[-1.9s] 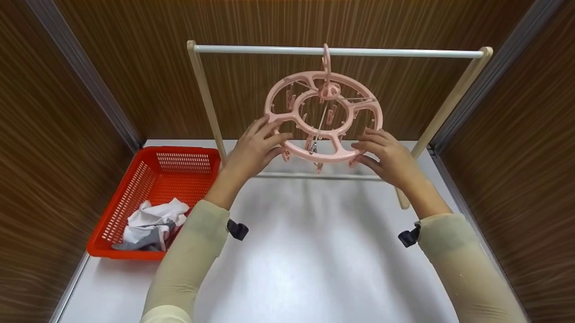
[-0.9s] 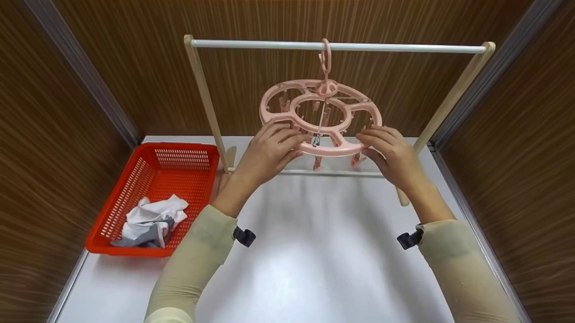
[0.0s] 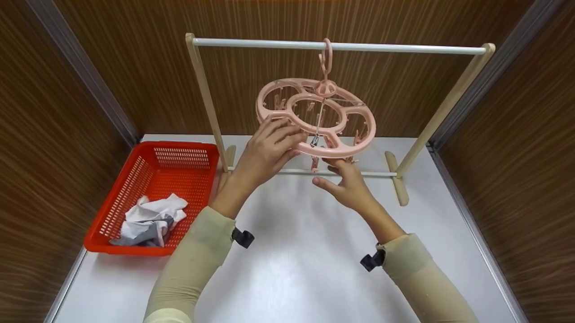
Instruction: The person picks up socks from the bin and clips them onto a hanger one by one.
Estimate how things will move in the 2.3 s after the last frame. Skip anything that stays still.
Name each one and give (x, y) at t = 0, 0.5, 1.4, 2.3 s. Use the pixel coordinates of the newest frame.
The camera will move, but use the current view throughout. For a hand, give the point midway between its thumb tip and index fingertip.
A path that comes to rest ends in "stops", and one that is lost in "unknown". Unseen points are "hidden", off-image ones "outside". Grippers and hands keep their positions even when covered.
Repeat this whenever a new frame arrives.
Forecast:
left hand: (309, 142) (307, 145) (300, 138) (273, 139)

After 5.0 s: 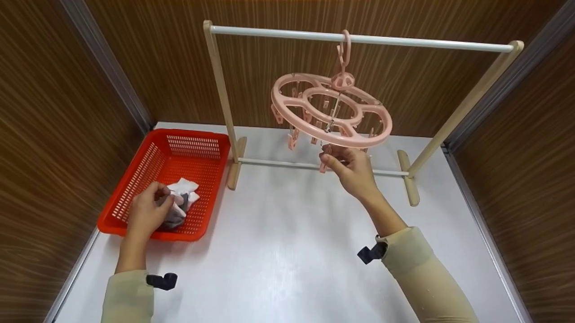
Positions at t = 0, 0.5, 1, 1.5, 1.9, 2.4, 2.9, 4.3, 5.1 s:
white sock: (177, 203) (184, 194) (194, 186) (203, 184) (218, 182) (249, 191) (273, 194) (306, 194) (307, 188)
left hand: (177, 192) (185, 181) (192, 172) (202, 161) (225, 161) (257, 171) (281, 172) (314, 171) (317, 167)

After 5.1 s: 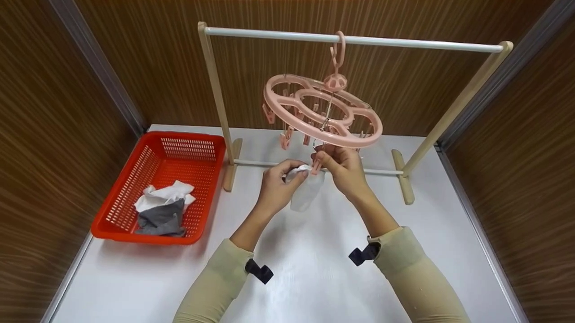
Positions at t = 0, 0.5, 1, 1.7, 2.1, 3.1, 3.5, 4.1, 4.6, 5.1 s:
white sock: (306, 188) (306, 188) (309, 187) (290, 174) stops
left hand: (313, 167) (313, 168) (309, 158) (348, 152) (339, 148) (326, 147) (321, 147) (329, 149) stops
right hand: (321, 150) (320, 152) (319, 155) (323, 163) (317, 166) (352, 157) (351, 152) (341, 150) (353, 163) (334, 162)

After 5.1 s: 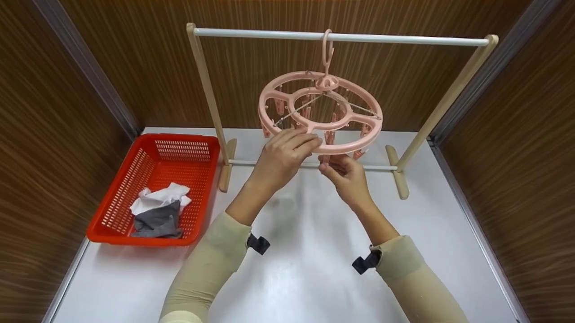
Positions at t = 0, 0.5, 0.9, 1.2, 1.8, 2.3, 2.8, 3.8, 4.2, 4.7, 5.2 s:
dark gray sock: (158, 219) (158, 219) (158, 219) (158, 219) (158, 219) (171, 218) (172, 217) (179, 208) (187, 199) (185, 199) (190, 204)
left hand: (320, 143) (322, 143) (311, 146) (259, 153) (179, 181) (174, 198) (183, 201) (181, 191) (181, 180) (179, 180) (196, 193)

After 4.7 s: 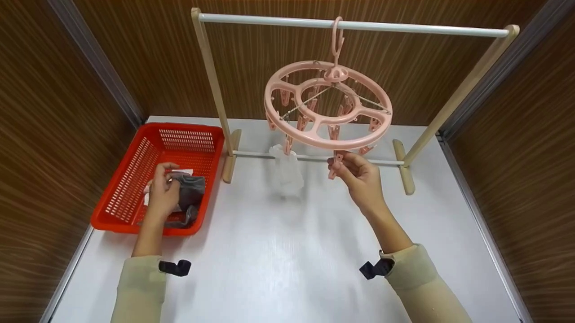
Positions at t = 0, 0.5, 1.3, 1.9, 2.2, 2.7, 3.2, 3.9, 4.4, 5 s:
dark gray sock: (188, 190) (193, 196) (201, 178) (237, 186) (253, 187) (277, 190) (293, 197) (300, 198) (306, 199) (307, 197)
left hand: (182, 170) (199, 183) (207, 162) (241, 163) (259, 168) (285, 175) (299, 179) (304, 176) (309, 177) (313, 178)

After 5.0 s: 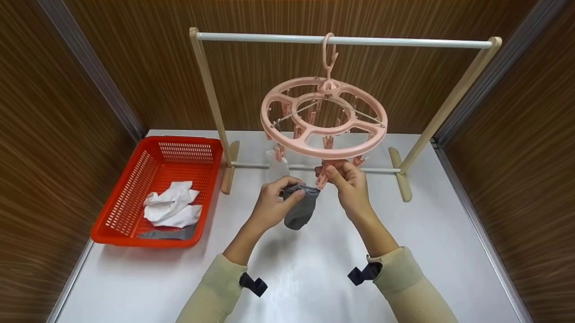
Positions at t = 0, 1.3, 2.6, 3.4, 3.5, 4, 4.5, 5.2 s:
dark gray sock: (301, 205) (305, 203) (308, 203) (308, 201) (309, 200) (310, 197) stops
left hand: (309, 187) (314, 182) (317, 181) (315, 179) (311, 177) (320, 156) (324, 152) (320, 150)

